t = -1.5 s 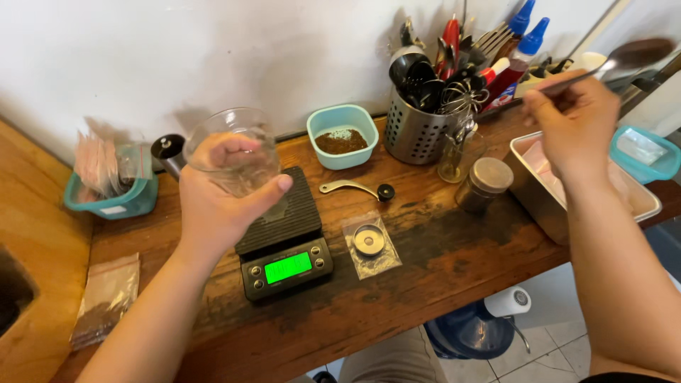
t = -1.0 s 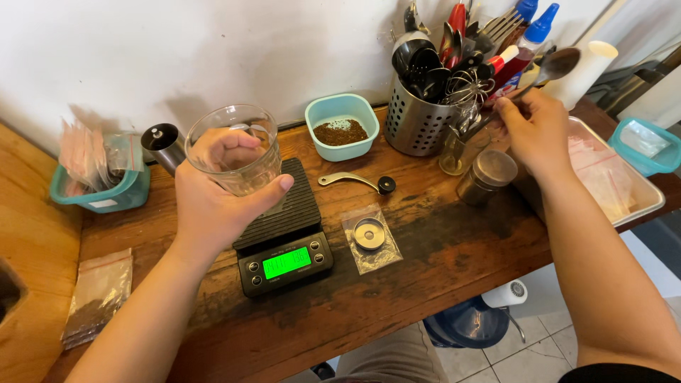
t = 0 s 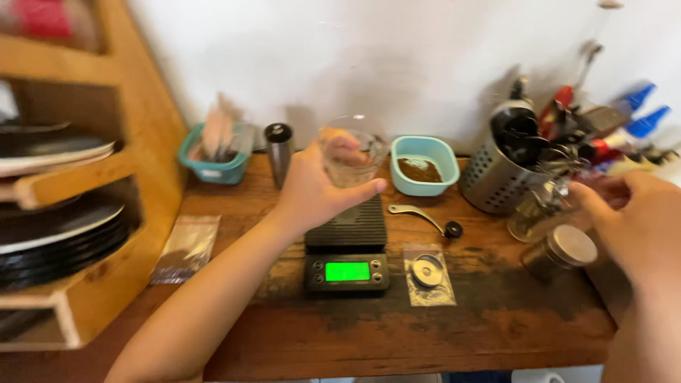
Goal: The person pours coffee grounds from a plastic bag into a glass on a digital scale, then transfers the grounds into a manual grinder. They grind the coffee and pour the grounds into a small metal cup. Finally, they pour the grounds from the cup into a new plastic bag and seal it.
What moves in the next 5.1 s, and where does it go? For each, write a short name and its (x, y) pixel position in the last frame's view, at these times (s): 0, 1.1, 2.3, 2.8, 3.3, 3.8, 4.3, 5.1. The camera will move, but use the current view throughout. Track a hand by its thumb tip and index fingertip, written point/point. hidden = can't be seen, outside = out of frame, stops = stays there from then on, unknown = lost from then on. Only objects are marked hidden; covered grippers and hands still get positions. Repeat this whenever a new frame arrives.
clear drinking glass: (352, 155) (353, 171) (349, 190) stops
steel grinder body: (279, 144) (279, 144) hidden (282, 138) (274, 99) (375, 161) (382, 172) (387, 183)
round metal grinder lid: (427, 271) (427, 271) (427, 271) (427, 271) (428, 267) (440, 238) (418, 172) (411, 181)
left hand: (382, 186)/(359, 151) (341, 195)/(333, 166) (339, 171)/(301, 145) (309, 149)/(261, 114) (308, 104)/(277, 107) (390, 179)/(378, 143) (392, 188)/(383, 148) (385, 195)/(383, 163)
right hand: (571, 185)/(595, 191) (341, 192)/(357, 157) (360, 203)/(382, 155) (438, 189)/(459, 135) (429, 293)/(435, 245) (436, 258)/(436, 222) (398, 203)/(400, 150) (363, 190)/(402, 166)

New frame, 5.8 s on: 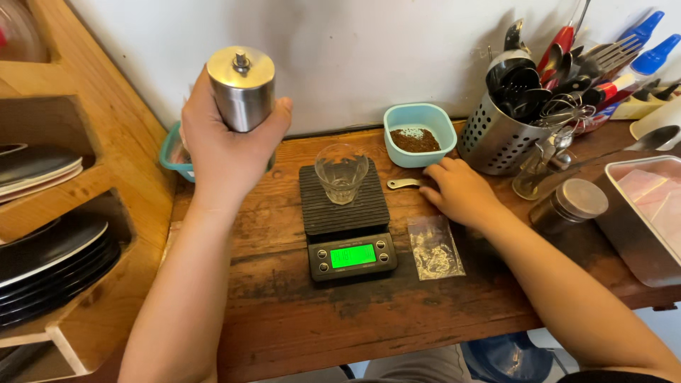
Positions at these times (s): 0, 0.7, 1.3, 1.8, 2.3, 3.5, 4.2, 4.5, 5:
steel grinder body: (243, 98) (268, 109) (320, 171) (368, 203) (316, 108) (320, 103) (306, 103) (339, 147) (287, 103)
round metal grinder lid: (240, 66) (271, 79) (344, 157) (394, 193) (339, 98) (333, 83) (319, 86) (356, 139) (295, 82)
crank handle with black knob: (419, 184) (451, 105) (403, 93) (420, 94) (372, 129) (392, 79) (369, 88) (358, 92) (340, 100)
left hand: (284, 101)/(249, 90) (306, 118)/(281, 86) (348, 193)/(336, 150) (398, 258)/(407, 197) (333, 125)/(312, 60) (360, 129)/(335, 95) (337, 126)/(308, 93) (341, 162)/(330, 141) (312, 119)/(281, 101)
right hand: (422, 190)/(427, 175) (479, 108)/(467, 117) (428, 73)/(430, 87) (440, 70)/(442, 79) (345, 282)/(369, 252) (415, 82)/(433, 98) (392, 98)/(408, 102) (312, 246)/(339, 228) (355, 144)/(376, 150)

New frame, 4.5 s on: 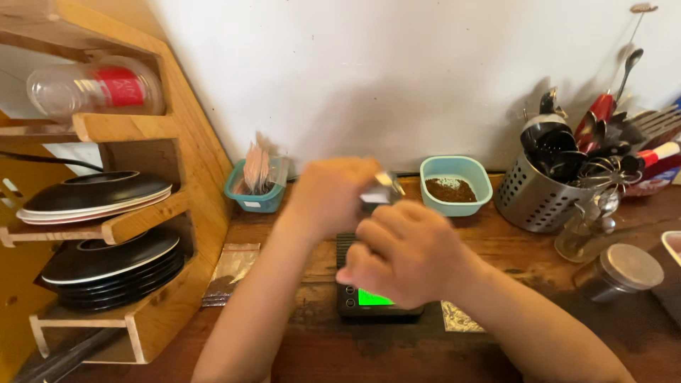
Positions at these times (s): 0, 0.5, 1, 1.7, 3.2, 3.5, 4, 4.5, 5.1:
steel grinder body: (375, 191) (333, 152) (374, 179) (352, 163) (362, 153) (408, 211) (407, 249) (391, 211) (378, 207)
round metal grinder lid: (389, 185) (342, 136) (389, 167) (363, 150) (374, 146) (428, 207) (418, 207) (409, 207) (395, 202)
crank handle with black knob: (393, 146) (377, 152) (416, 154) (403, 148) (382, 168) (431, 156) (419, 193) (404, 240) (396, 242)
left hand: (375, 205)/(366, 186) (353, 166)/(328, 150) (392, 204)/(378, 165) (375, 182)/(359, 154) (369, 173)/(355, 143) (412, 225)/(411, 198) (409, 252)/(392, 244) (404, 222)/(381, 203) (378, 220)/(367, 200)
right hand: (339, 274)/(365, 262) (387, 190)/(406, 197) (428, 145)/(443, 151) (421, 157)/(431, 155) (362, 251)/(388, 250) (430, 93)/(449, 104) (382, 198)/(395, 204) (370, 290)/(396, 298) (367, 305)/(378, 305)

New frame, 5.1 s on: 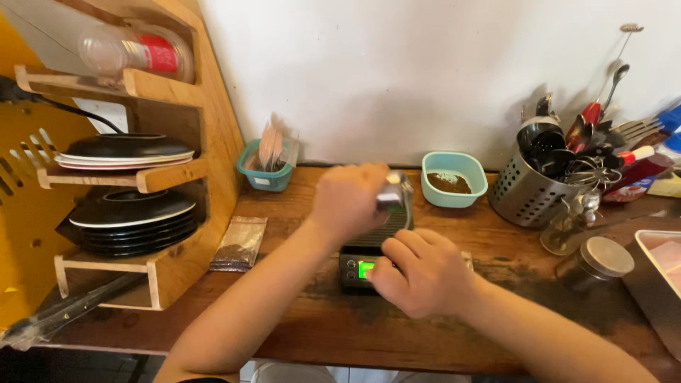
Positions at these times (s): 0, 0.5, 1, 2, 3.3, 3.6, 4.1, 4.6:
steel grinder body: (387, 191) (374, 166) (389, 162) (360, 148) (395, 146) (398, 154) (382, 136) (359, 112)
round metal grinder lid: (403, 187) (387, 158) (400, 151) (360, 124) (395, 116) (394, 125) (378, 109) (345, 74)
crank handle with black knob: (409, 213) (410, 189) (435, 160) (465, 230) stops
small steel grinder cup: hidden hidden hidden (360, 195) (396, 201) (406, 212) (395, 191) (384, 187)
left hand: (387, 203)/(379, 184) (385, 181)/(366, 156) (399, 178)/(380, 157) (386, 145)/(380, 152) (341, 111)/(345, 43) (435, 160)/(433, 143) (419, 134)/(411, 121) (372, 74)/(378, 88)
right hand: (377, 270)/(386, 272) (409, 232)/(427, 232) (450, 181)/(449, 176) (477, 240)/(481, 240) (377, 196)/(383, 173) (399, 212)/(376, 195) (367, 200)/(384, 174) (364, 199)/(379, 173)

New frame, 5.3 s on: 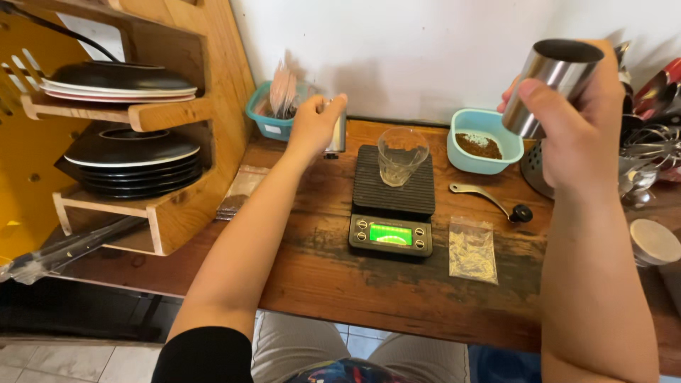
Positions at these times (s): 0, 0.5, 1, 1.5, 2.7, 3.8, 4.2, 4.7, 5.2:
steel grinder body: (333, 130) (332, 149) (329, 154) (333, 147) (326, 143) stops
round metal grinder lid: (347, 92) (336, 128) (334, 135) stops
small steel grinder cup: (548, 88) (551, 84) (550, 83) (513, 144) (464, 178) stops
small clear zip bag: (472, 250) (472, 250) (472, 250) (472, 250) (472, 250) (476, 245) (470, 150) (402, 92) (407, 95)
left hand: (342, 97)/(317, 116) (353, 136)/(333, 142) (353, 141)/(322, 137) (357, 148)/(319, 149) (354, 187)/(350, 182) (365, 195)/(362, 189) (460, 145)/(469, 97) (412, 59)/(457, 75) (428, 78)/(455, 90)
right hand: (525, 82)/(547, 62) (533, 82)/(552, 63) (529, 86)/(554, 59) (502, 173)/(520, 133) (447, 203)/(470, 175) (474, 231)/(475, 228) (492, 137)/(491, 133) (440, 91)/(439, 93) (449, 103)/(443, 69)

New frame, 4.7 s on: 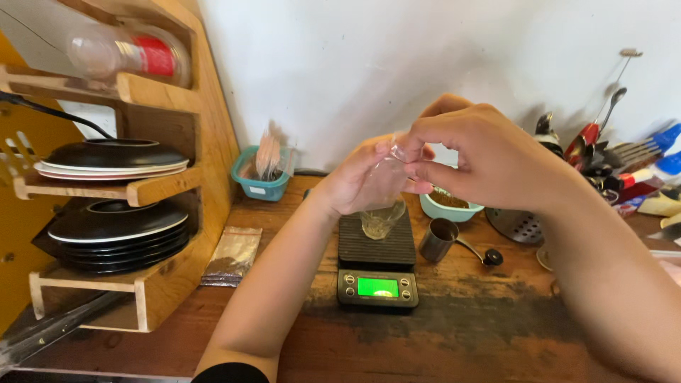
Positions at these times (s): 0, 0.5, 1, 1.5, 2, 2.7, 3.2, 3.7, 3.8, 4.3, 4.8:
small steel grinder cup: (438, 239) (438, 239) (440, 243) (490, 132) (403, 118) (396, 120) stops
small clear zip bag: (385, 176) (388, 175) (377, 162) (378, 168) (375, 176) stops
left hand: (388, 144)/(425, 154) (401, 154)/(424, 162) (363, 126)/(412, 140) (374, 131)/(416, 150) (377, 129)/(425, 155) (372, 126)/(417, 146) (371, 130)/(417, 144) (372, 133)/(416, 145) (371, 133)/(412, 148) (374, 135)/(409, 147) (376, 138)/(409, 148)
right hand: (413, 167)/(413, 169) (421, 176)/(414, 150) (430, 263)/(447, 228) (471, 149)/(487, 103) (408, 126)/(391, 108) (412, 118)/(381, 117) (415, 112)/(380, 115) (412, 111)/(380, 118) (415, 110)/(380, 118) (415, 111)/(379, 118) (407, 113)/(378, 118)

